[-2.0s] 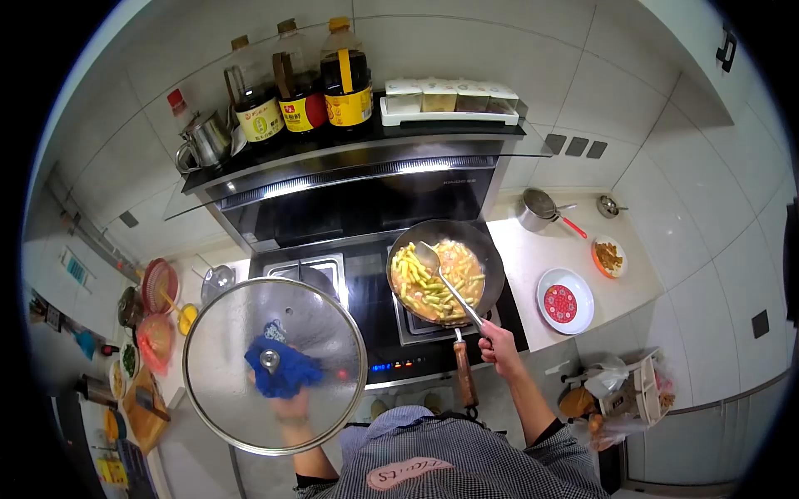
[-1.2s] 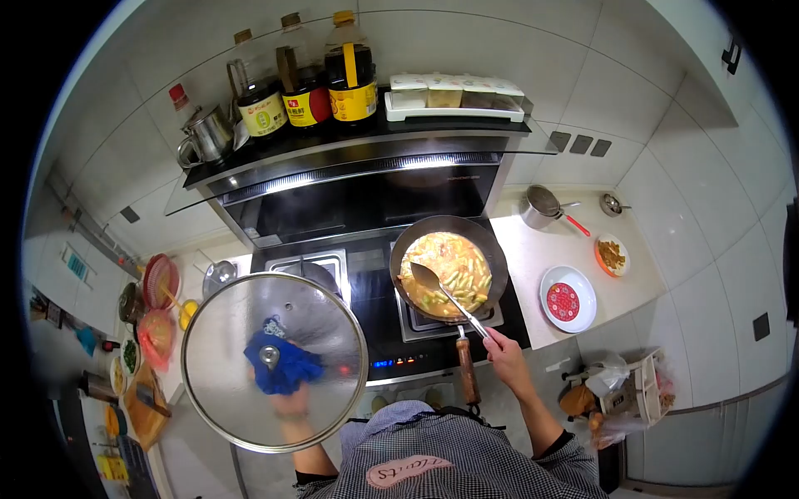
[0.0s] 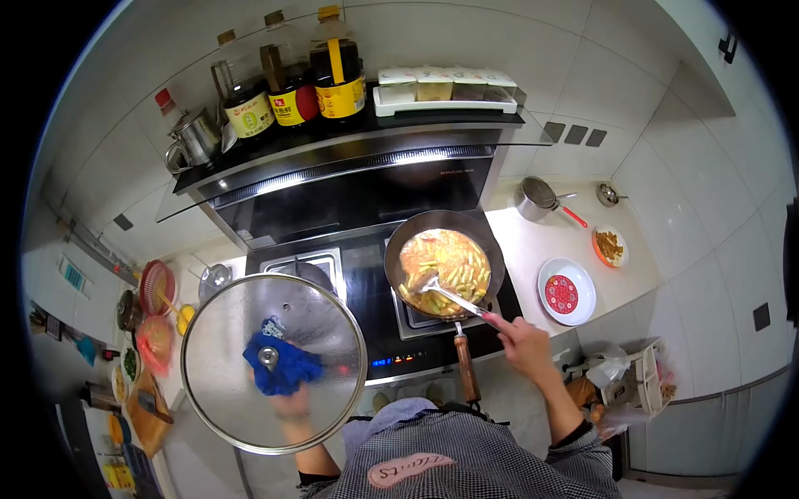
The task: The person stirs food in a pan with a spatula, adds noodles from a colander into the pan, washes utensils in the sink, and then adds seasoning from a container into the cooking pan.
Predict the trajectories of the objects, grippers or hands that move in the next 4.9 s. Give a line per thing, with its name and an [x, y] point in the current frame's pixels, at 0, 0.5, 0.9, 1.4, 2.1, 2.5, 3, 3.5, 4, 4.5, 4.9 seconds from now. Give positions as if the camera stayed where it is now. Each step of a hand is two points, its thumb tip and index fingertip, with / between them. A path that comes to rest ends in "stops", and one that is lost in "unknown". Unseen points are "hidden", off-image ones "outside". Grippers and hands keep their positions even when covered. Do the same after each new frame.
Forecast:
glass pan lid: [273, 363] [280, 358] [278, 362] [273, 366] [273, 361] [265, 359] [236, 380] [197, 400] [145, 312] [183, 266] [201, 267]
blue cloth: [281, 366] [287, 361] [285, 364] [281, 367] [280, 362] [273, 361] [241, 381] [203, 400] [153, 315] [174, 271] [190, 272]
metal spatula with red handle: [462, 302] [494, 311] [503, 277] [469, 292] [488, 305] [478, 319] stops
left hand: [249, 368]/[273, 344] [253, 362]/[279, 335] [250, 367]/[272, 340] [246, 374]/[270, 346] [246, 365]/[272, 341] [244, 363]/[266, 341] [217, 383]/[234, 362] [186, 410]/[196, 387] [135, 318]/[147, 307] [169, 263]/[181, 267] [185, 259]/[195, 264]
right hand: [503, 337]/[494, 314] [517, 345]/[517, 325] [526, 315]/[531, 300] [493, 324]/[492, 309] [509, 346]/[511, 325] [487, 360]/[494, 340] [536, 344]/[547, 330] [524, 313]/[525, 302] [514, 347]/[522, 334] [416, 399]/[429, 386] [394, 411]/[407, 401]

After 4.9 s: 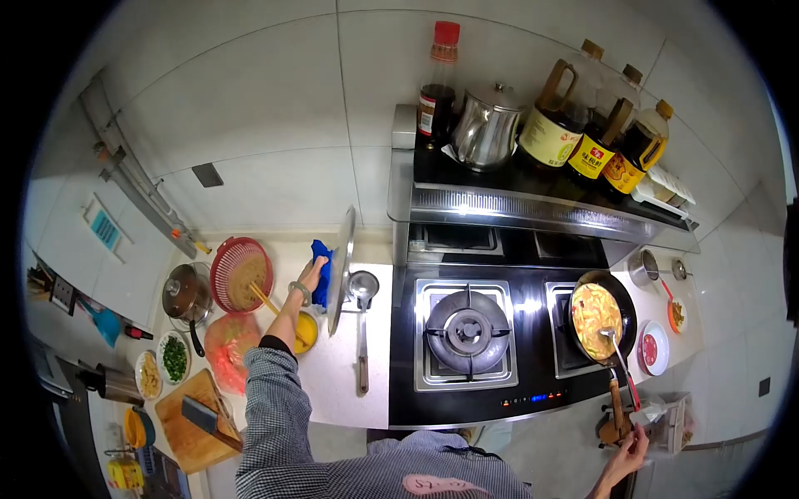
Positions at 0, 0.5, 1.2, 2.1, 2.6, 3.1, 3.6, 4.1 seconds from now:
blue cloth: [321, 273] [326, 264] [412, 336] [412, 383] stops
left hand: [322, 256]/[326, 262] [327, 260]/[317, 257] [407, 344]/[403, 324] [413, 398]/[404, 384] stops
right hand: [634, 434]/[638, 426] [630, 432]/[633, 424] [627, 425]/[629, 416] [575, 403]/[571, 400] [574, 398]/[569, 397] [574, 399]/[570, 397] [574, 399]/[570, 397] [568, 408]/[562, 409]

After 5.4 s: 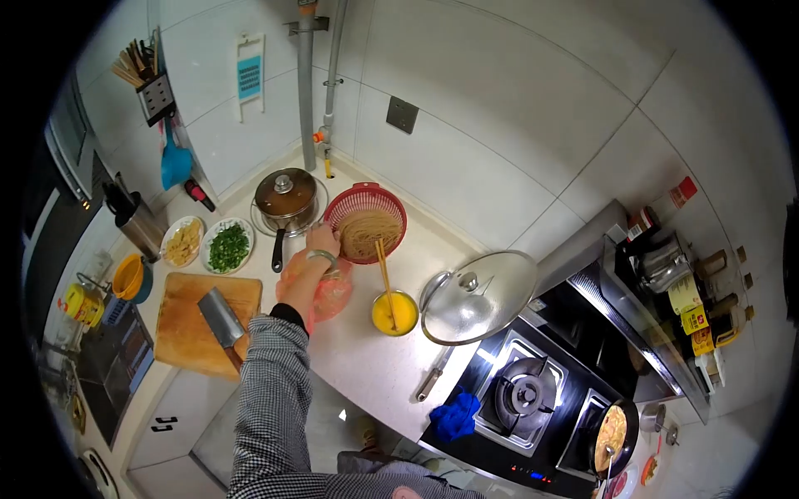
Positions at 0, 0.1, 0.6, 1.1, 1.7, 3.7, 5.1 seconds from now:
pair of wooden chopsticks: [386, 282] [386, 282] [389, 285] [415, 297] [422, 318] hidden [136, 402]
red plastic colander: [366, 223] [366, 223] [366, 223] [366, 223] [366, 223] [366, 223] [377, 190]
bunch of noodles: [370, 232] [370, 232] [370, 232] [370, 232] [370, 232] [370, 232] [374, 201]
left hand: [339, 234]/[331, 229] [358, 234]/[350, 232] [389, 245]/[383, 247] [410, 297]/[408, 286] [325, 433]/[327, 432] unknown
right hand: [482, 492]/[474, 493] [485, 491]/[478, 491] [401, 349]/[395, 343] [404, 302]/[404, 300] [424, 314]/[423, 319] unknown

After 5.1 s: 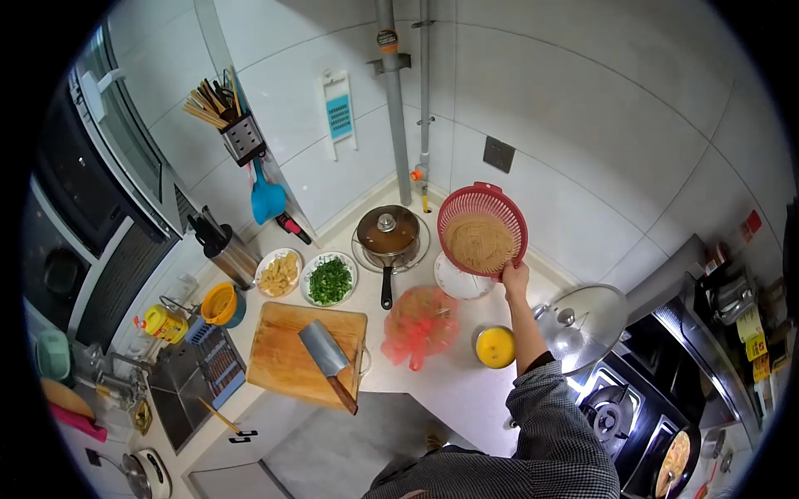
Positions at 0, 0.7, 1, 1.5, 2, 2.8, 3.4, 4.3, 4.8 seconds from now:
red plastic colander: [482, 231] [547, 357] [625, 487] [696, 477] [697, 470] [689, 458] [697, 455] [701, 472] [702, 466]
bunch of noodles: [479, 242] [536, 369] [619, 490] [693, 476] [703, 477] [727, 472] [682, 466] [689, 466] [690, 464]
left hand: [350, 488]/[353, 490] [436, 459]/[442, 433] [579, 492]/[584, 476] [664, 497]/[666, 478] [674, 485]/[673, 473] [669, 473]/[661, 460] [675, 472]/[673, 463] [676, 488]/[678, 466] [679, 478]/[682, 459]
right hand: [506, 258]/[501, 262] [585, 379]/[577, 375] [646, 482]/[639, 480] [677, 484]/[681, 478] [708, 463]/[705, 460] [731, 459]/[729, 452] [688, 456]/[689, 461] [687, 452]/[694, 448] [681, 461]/[686, 453]

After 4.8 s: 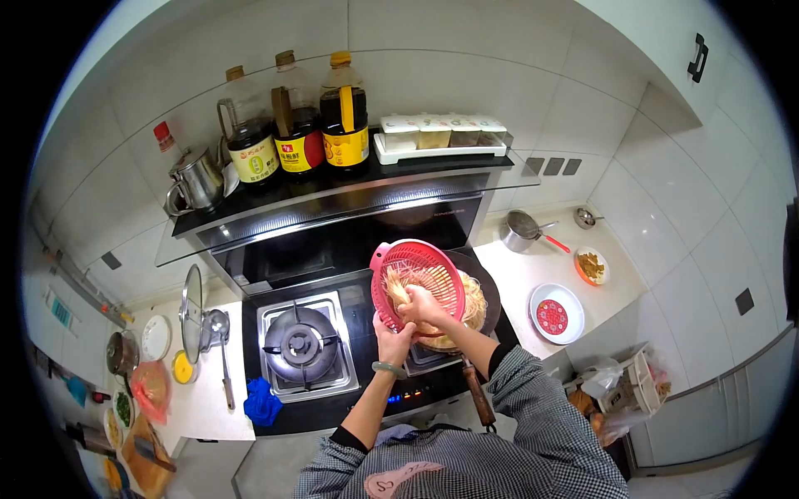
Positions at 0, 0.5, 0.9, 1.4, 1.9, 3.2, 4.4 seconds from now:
red plastic colander: [417, 287] [410, 290] [381, 282] [396, 275] [402, 276] [407, 272] [421, 277]
bunch of noodles: [407, 299] [444, 268] [463, 272] [483, 304] stops
left hand: [410, 323]/[386, 307] [399, 319]/[375, 306] [380, 316]/[356, 306] [392, 318]/[361, 301] [397, 319]/[364, 300] [400, 318]/[366, 294] [412, 326]/[378, 297]
right hand: [400, 306]/[402, 293] [455, 257]/[448, 253] [471, 253]/[467, 251] [438, 278]/[436, 264] [430, 282]/[429, 285] [433, 285]/[431, 284] [404, 282]/[404, 279]

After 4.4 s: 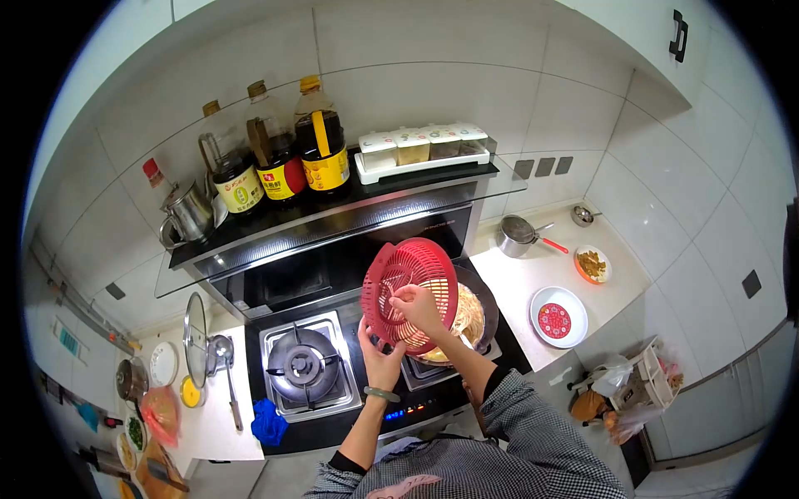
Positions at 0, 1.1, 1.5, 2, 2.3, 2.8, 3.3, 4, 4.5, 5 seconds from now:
metal spatula with red handle: [467, 342] [467, 342] [467, 342] [467, 342] [467, 342] [467, 342] [471, 340] [473, 353] [462, 350] [473, 359]
red plastic colander: [409, 294] [390, 294] [403, 296] [380, 294] [392, 291] [354, 309] [343, 320] [430, 275] [425, 277] [406, 281]
left hand: [403, 344]/[369, 317] [389, 339]/[354, 318] [401, 340]/[364, 317] [384, 337]/[345, 314] [391, 337]/[352, 312] [351, 352]/[327, 340] [340, 366]/[327, 355] [393, 309]/[382, 271] [387, 314]/[372, 276] [371, 318]/[351, 285]
right hand: [394, 299]/[395, 297] [464, 301]/[467, 298] [397, 314]/[401, 311] [463, 304]/[468, 302] [437, 310]/[435, 305] [474, 359]/[489, 350] [515, 339]/[516, 336] [500, 362]/[498, 355] [484, 367]/[482, 356] [493, 377]/[494, 364]

